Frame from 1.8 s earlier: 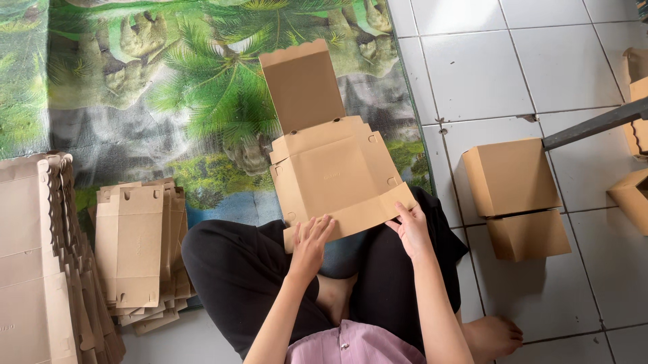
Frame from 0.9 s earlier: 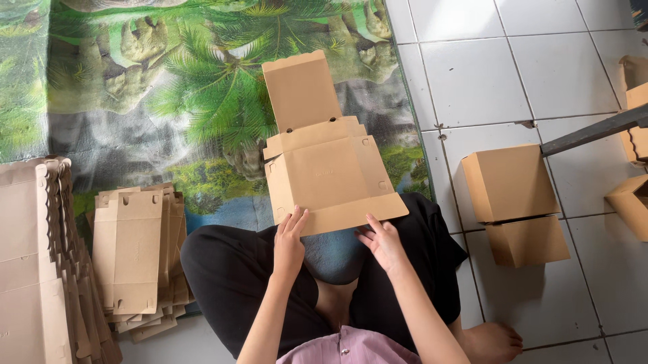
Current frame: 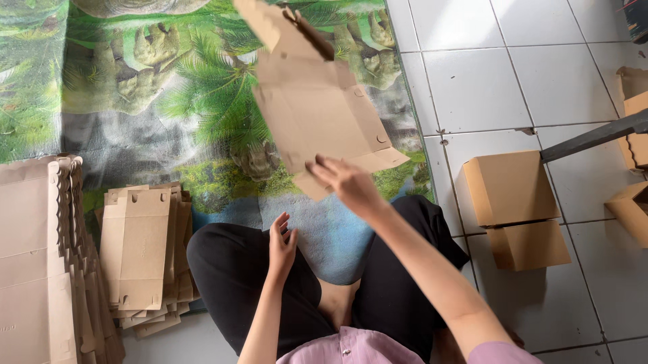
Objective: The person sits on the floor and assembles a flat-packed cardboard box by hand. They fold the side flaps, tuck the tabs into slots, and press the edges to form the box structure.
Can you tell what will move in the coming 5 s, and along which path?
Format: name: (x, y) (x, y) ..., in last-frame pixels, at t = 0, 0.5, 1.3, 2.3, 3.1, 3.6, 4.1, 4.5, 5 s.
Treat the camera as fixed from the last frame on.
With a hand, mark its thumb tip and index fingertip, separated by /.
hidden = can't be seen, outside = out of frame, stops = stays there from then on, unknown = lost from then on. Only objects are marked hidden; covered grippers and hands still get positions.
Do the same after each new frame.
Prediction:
brown cardboard box blank with scalloped lid: (316, 106) (313, 153) (309, 156) (309, 151) stops
left hand: (296, 230)/(285, 214) (295, 229)/(276, 220) (292, 226)/(279, 223) (320, 241)/(309, 213) (321, 248)/(334, 225) stops
right hand: (336, 173)/(310, 162) (306, 228)/(310, 197) (375, 197)/(379, 180) (350, 235)/(344, 210) (345, 233)/(343, 210) (345, 236)/(344, 212) (346, 238)/(344, 214) (350, 239)/(344, 210) (351, 232)/(344, 203)

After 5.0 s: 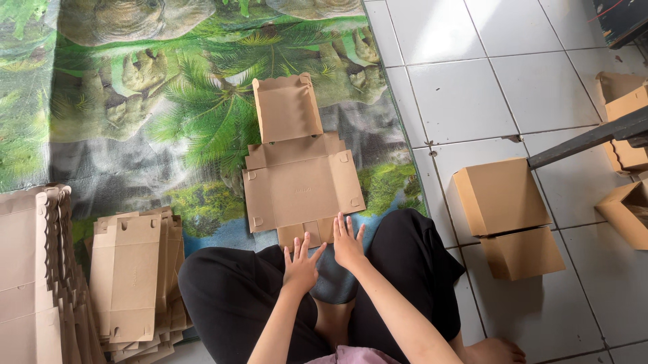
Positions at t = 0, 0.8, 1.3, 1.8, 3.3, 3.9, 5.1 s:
brown cardboard box blank with scalloped lid: (299, 170) (299, 170) (299, 170) (300, 170) (315, 171) stops
left hand: (316, 270)/(326, 244) (316, 269)/(325, 245) (315, 269)/(326, 245) (314, 268)/(325, 243) (306, 252)/(302, 247) (303, 253)/(302, 257) (298, 252)/(303, 253)
right hand: (345, 250)/(336, 220) (345, 255)/(337, 226) (347, 256)/(338, 233) (342, 241)/(335, 219) (329, 270)/(307, 248) (316, 258)/(303, 234) (307, 263)/(298, 236)

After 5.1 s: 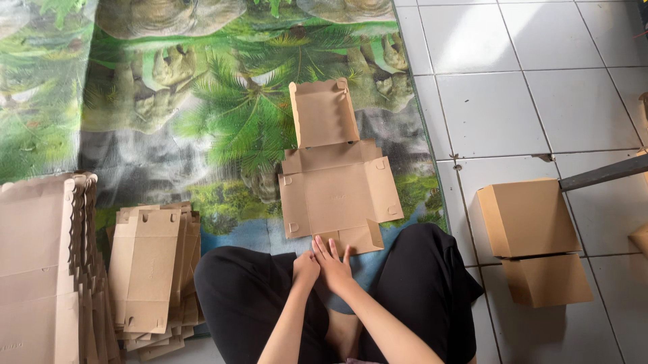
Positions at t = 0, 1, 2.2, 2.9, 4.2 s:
left hand: (312, 257)/(317, 259) (312, 259)/(317, 259) (313, 255)/(317, 256) (315, 255)/(320, 260) (289, 241)/(292, 239)
right hand: (321, 270)/(314, 242) (325, 257)/(309, 235) (333, 282)/(317, 249) (385, 232)/(396, 207) (350, 234)/(352, 233)

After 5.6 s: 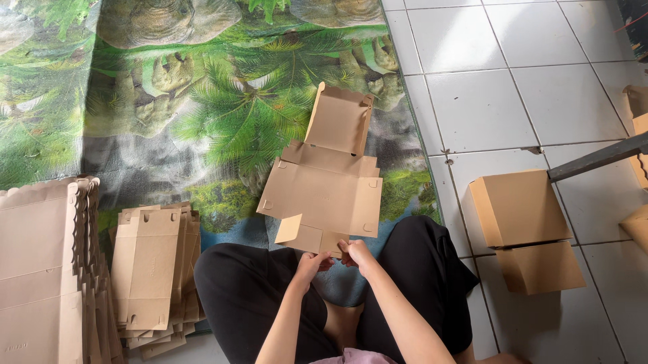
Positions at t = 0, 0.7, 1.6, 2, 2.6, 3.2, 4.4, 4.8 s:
left hand: (332, 251)/(332, 260) (332, 256)/(336, 263) (328, 272)/(337, 246) (332, 270)/(337, 247) stops
right hand: (339, 241)/(338, 248) (362, 239)/(356, 215) (349, 262)/(340, 236) (349, 266)/(342, 240) (354, 236)/(348, 213) (360, 217)/(351, 193) (339, 241)/(346, 221) (338, 251)/(343, 231)

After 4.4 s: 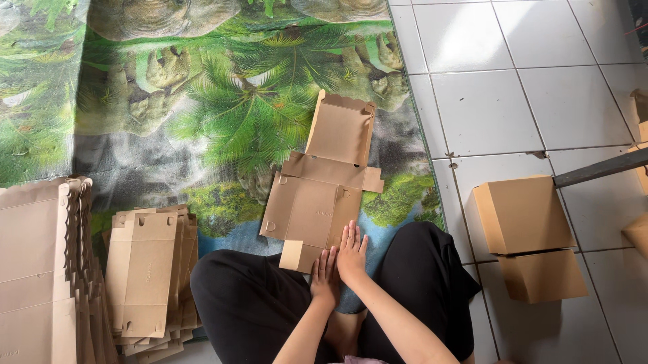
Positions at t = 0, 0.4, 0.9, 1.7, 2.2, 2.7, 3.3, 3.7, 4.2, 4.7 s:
left hand: (334, 280)/(338, 254) (334, 278)/(337, 255) (336, 278)/(338, 254) (335, 283)/(337, 255) (333, 284)/(337, 255) (333, 284)/(338, 255) (334, 285)/(338, 255) (335, 283)/(339, 255) (336, 280)/(340, 254) (294, 257)/(301, 244)
right hand: (340, 247)/(347, 226) (339, 258)/(345, 237) (344, 263)/(346, 240) (351, 233)/(353, 212) (357, 227)/(354, 205) (359, 218)/(354, 197) (356, 226)/(356, 201) (348, 255)/(347, 234) (352, 272)/(344, 250) (357, 277)/(345, 250)

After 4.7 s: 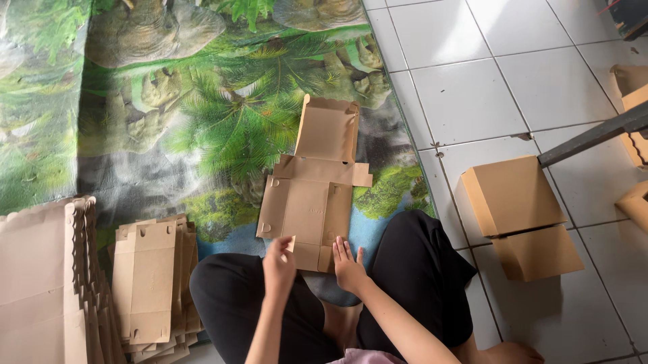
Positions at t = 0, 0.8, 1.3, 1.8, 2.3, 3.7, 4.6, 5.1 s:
brown cardboard box blank with scalloped lid: (315, 186) (325, 187) (326, 187) (323, 185) (328, 183) (324, 180) stops
left hand: (284, 253)/(291, 239) (308, 265)/(309, 250) (296, 260)/(301, 245) (287, 242)/(280, 233) (323, 265)/(318, 237) (334, 269)/(323, 247) (338, 268)/(320, 245) (336, 268)/(318, 239)
right hand: (349, 269)/(336, 244) (324, 253)/(336, 228) (326, 260)/(339, 230) (328, 257)/(336, 225) (328, 258)/(335, 227) (317, 253)/(305, 232) (313, 226)/(301, 204) (309, 214)/(296, 193)

